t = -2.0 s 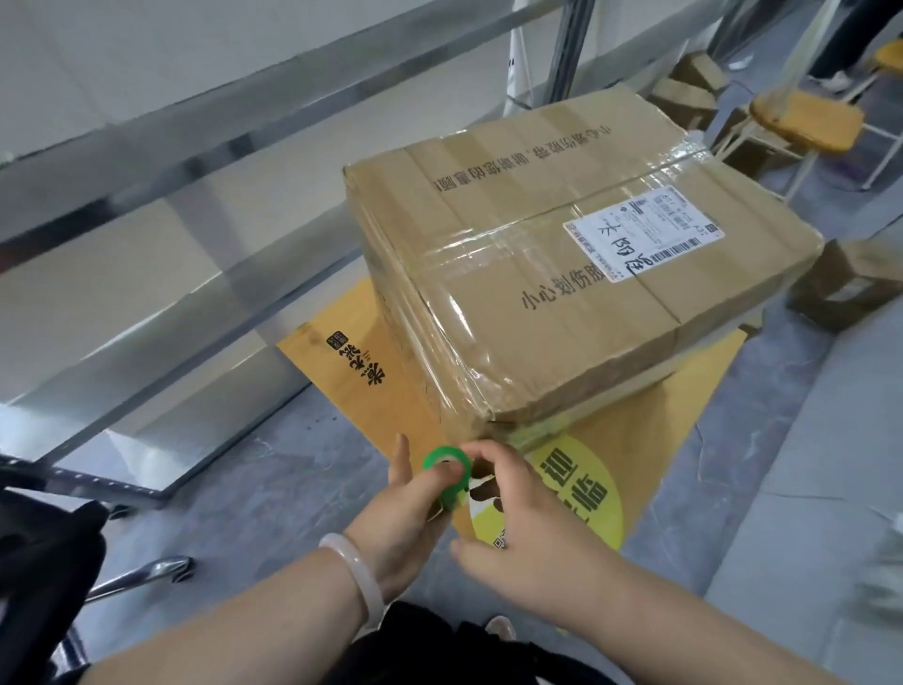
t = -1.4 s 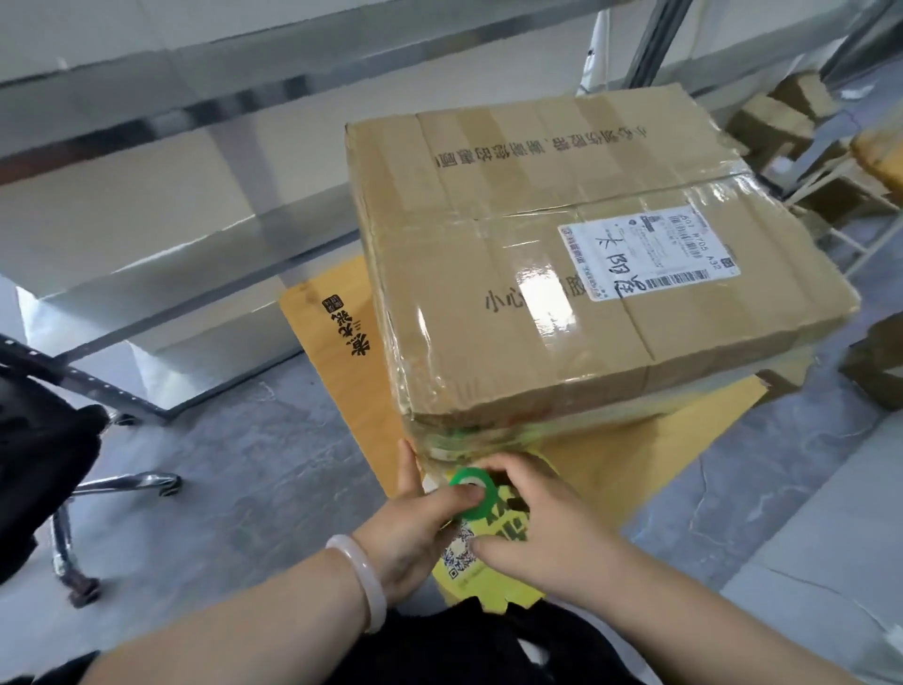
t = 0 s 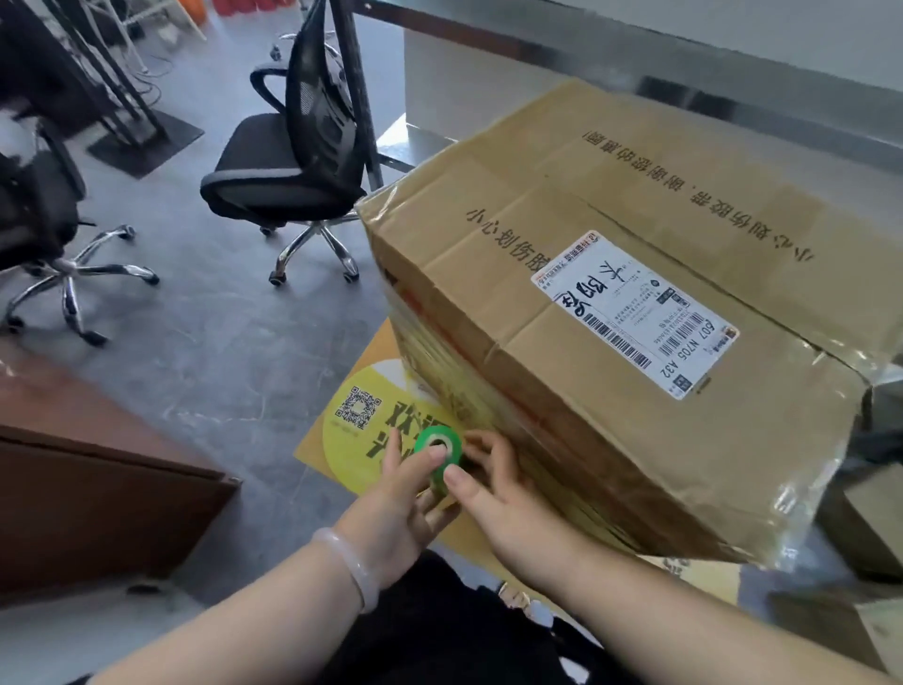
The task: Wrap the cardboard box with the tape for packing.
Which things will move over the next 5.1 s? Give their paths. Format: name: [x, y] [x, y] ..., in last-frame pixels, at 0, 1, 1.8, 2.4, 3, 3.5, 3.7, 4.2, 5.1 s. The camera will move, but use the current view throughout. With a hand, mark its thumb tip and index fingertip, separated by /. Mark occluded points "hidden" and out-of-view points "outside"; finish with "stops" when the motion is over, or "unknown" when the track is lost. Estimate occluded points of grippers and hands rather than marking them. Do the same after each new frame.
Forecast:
green roll of clear tape: [439, 452] [508, 548] [646, 620] [712, 568] [742, 510] [789, 490] [792, 449] [817, 392] [757, 310]
left hand: [461, 456]/[408, 419] [535, 538]/[468, 483] [649, 597]/[576, 566] [746, 559]/[612, 525] [740, 488]/[657, 542] [799, 469]/[694, 526] [798, 426]/[711, 494] [799, 389]/[758, 451] [765, 281]/[713, 379]
right hand: [444, 464]/[456, 432] [527, 622]/[506, 503] outside/[638, 590] [754, 642]/[700, 564] [823, 538]/[752, 495] [856, 509]/[785, 475] [885, 469]/[765, 442] outside/[802, 384] [811, 297]/[753, 313]

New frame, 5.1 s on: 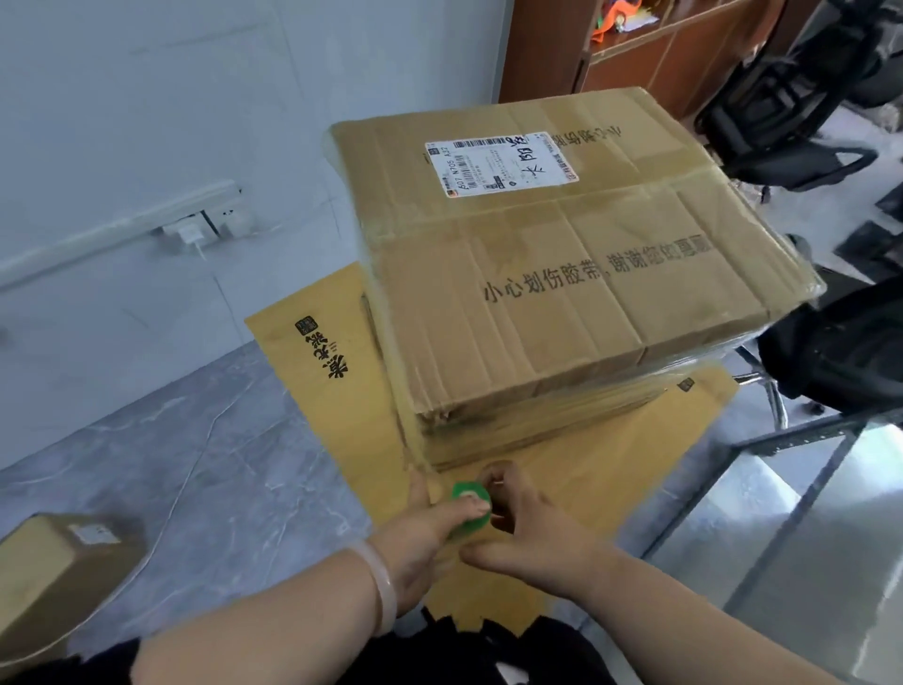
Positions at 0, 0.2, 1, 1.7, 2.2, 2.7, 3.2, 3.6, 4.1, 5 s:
green roll of clear tape: [470, 504] [491, 498] [528, 494] [568, 479] [599, 462] [671, 423] [700, 429] [723, 389] [725, 323] [649, 270]
left hand: [498, 507]/[423, 457] [514, 494]/[432, 450] [551, 486]/[447, 479] [588, 464]/[494, 475] [603, 442]/[539, 468] [685, 397]/[591, 442] [720, 401]/[628, 451] [748, 363]/[660, 417] [741, 301]/[674, 373] [642, 260]/[665, 338]
right hand: [455, 550]/[468, 488] [497, 548]/[472, 476] [563, 513]/[512, 471] [606, 482]/[543, 468] [654, 483]/[587, 447] [741, 433]/[641, 408] [756, 427]/[685, 422] [787, 380]/[701, 392] [772, 307]/[719, 319] [681, 241]/[644, 275]

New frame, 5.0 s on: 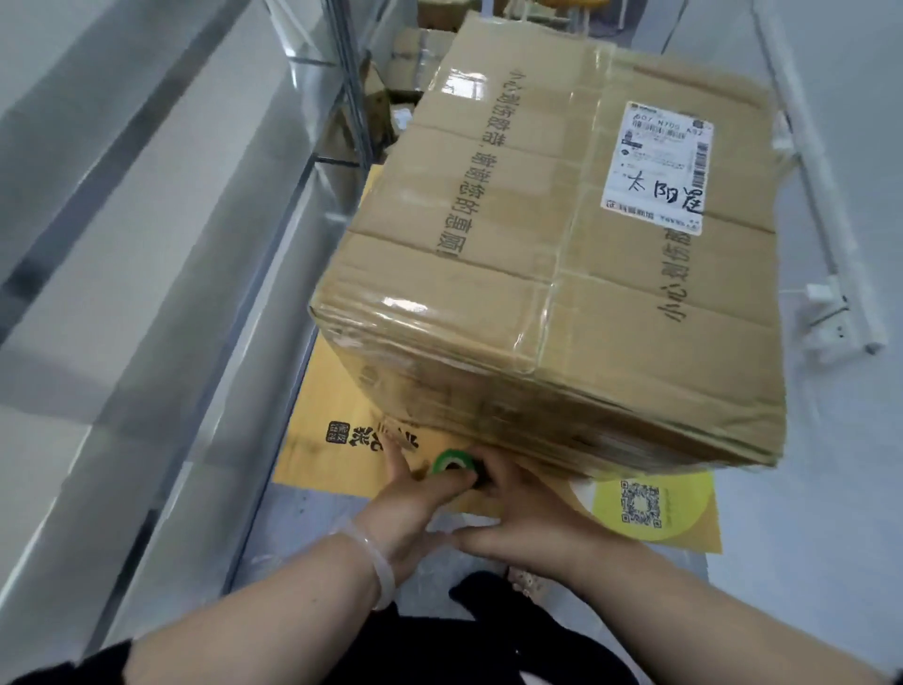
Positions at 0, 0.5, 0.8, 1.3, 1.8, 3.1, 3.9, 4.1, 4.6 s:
green roll of clear tape: [453, 470] [465, 492] [486, 511] [558, 543] [630, 541] [693, 400] [728, 316] [738, 296] [728, 260]
left hand: [470, 473]/[383, 424] [471, 484]/[411, 470] [490, 495]/[428, 485] [567, 526]/[512, 514] [651, 533]/[565, 504] [719, 380]/[614, 443] [713, 313]/[682, 373] [734, 281]/[685, 359] [740, 235]/[683, 331]
right hand: [446, 532]/[454, 450] [474, 566]/[468, 480] [509, 579]/[482, 486] [637, 615]/[549, 508] [685, 589]/[623, 514] [742, 404]/[669, 396] [790, 286]/[727, 301] [797, 275]/[727, 294] [772, 235]/[723, 267]

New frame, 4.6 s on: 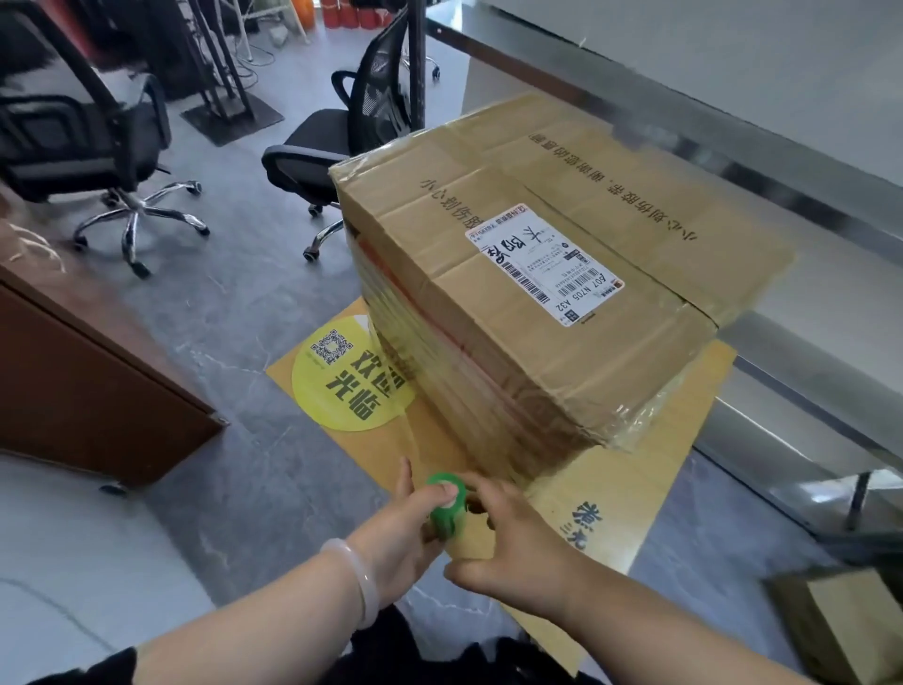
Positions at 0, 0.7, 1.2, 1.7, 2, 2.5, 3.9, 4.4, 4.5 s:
green roll of clear tape: [447, 501] [556, 541] [627, 522] [652, 455] [662, 446] [695, 406] [668, 307] [659, 298] [654, 294]
left hand: [464, 502]/[413, 448] [557, 532]/[498, 510] [633, 507]/[550, 496] [655, 441]/[585, 492] [663, 434]/[590, 475] [697, 377]/[627, 446] [662, 304]/[647, 372] [648, 292]/[638, 354] [654, 276]/[639, 368]
right hand: [442, 558]/[442, 469] [582, 597]/[561, 533] [658, 565]/[609, 500] [702, 488]/[631, 446] [703, 476]/[650, 435] [762, 407]/[666, 402] [711, 282]/[674, 317] [692, 273]/[659, 320] [680, 257]/[646, 312]

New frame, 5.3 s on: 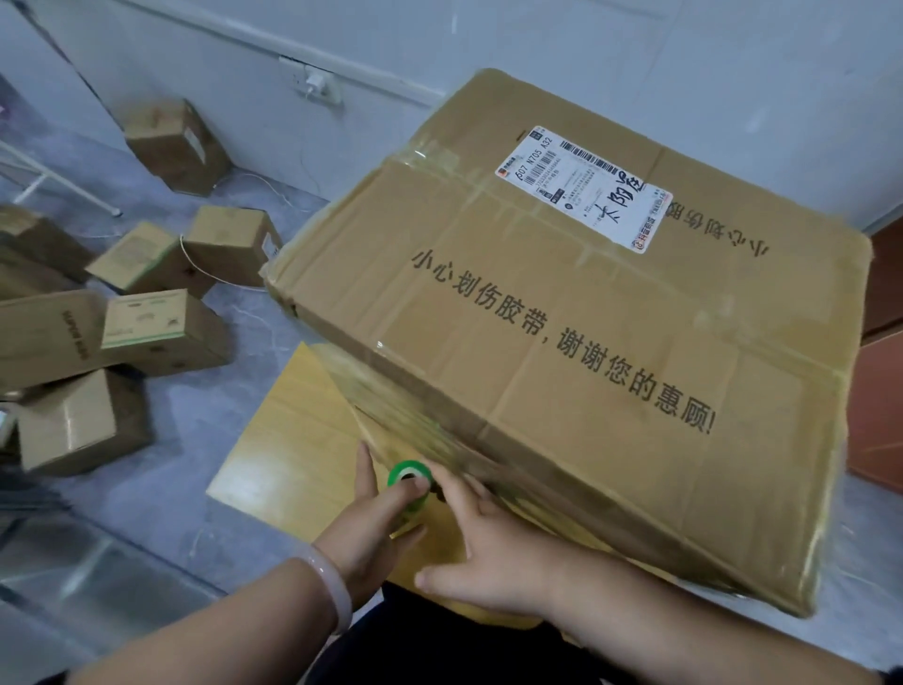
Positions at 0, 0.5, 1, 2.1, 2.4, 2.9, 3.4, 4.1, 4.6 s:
green roll of clear tape: [411, 483] [469, 547] [520, 599] [729, 659] [756, 630] [765, 515] [767, 453] [779, 395] [780, 338]
left hand: [433, 493]/[382, 431] [493, 545]/[438, 511] [541, 585]/[472, 548] [756, 659]/[668, 597] [789, 631]/[648, 578] [777, 503]/[662, 537] [744, 448]/[689, 488] [789, 367]/[715, 434] [767, 322]/[734, 362]
right hand: [412, 570]/[422, 448] [498, 639]/[463, 510] [560, 679]/[530, 580] outside/[707, 634] outside/[744, 621] [836, 555]/[750, 526] [826, 487]/[767, 467] [827, 380]/[759, 404] [820, 325]/[775, 337]

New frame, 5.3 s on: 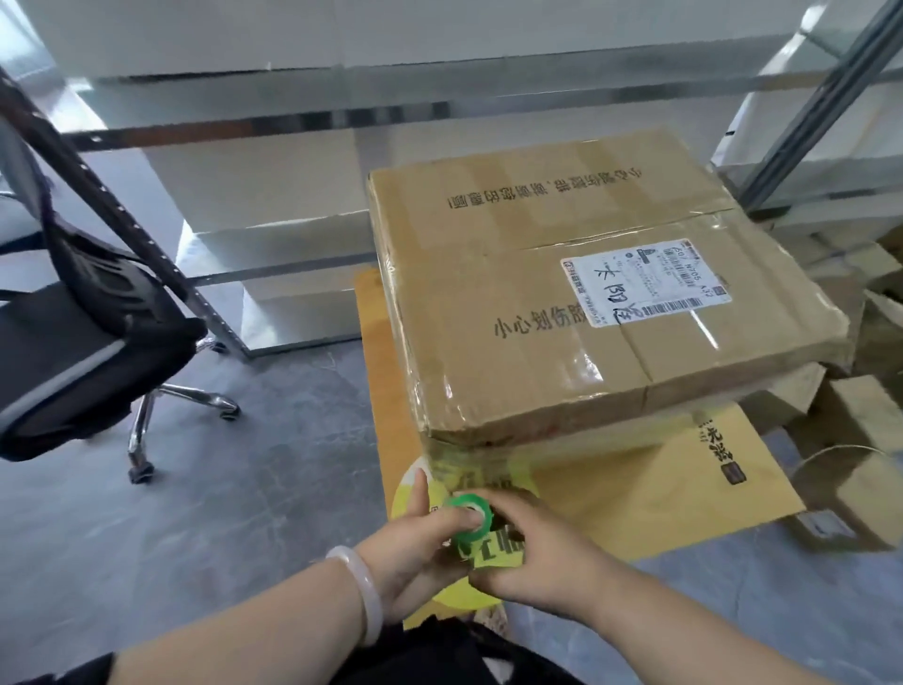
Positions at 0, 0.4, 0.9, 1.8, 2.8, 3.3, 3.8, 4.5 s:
green roll of clear tape: [467, 518] [492, 523] [544, 505] [661, 488] [790, 438] [797, 341] [756, 290] [717, 253]
left hand: [490, 540]/[445, 458] [506, 524]/[440, 458] [556, 487]/[466, 474] [662, 463]/[556, 471] [808, 415]/[698, 435] [819, 317]/[732, 334] [786, 263]/[682, 335] [739, 206]/[701, 337]
right hand: [462, 566]/[452, 488] [485, 564]/[482, 498] [565, 547]/[521, 467] [709, 543]/[659, 479] [873, 468]/[812, 422] [855, 355]/[785, 336] [805, 298]/[771, 294] [740, 252]/[713, 257]

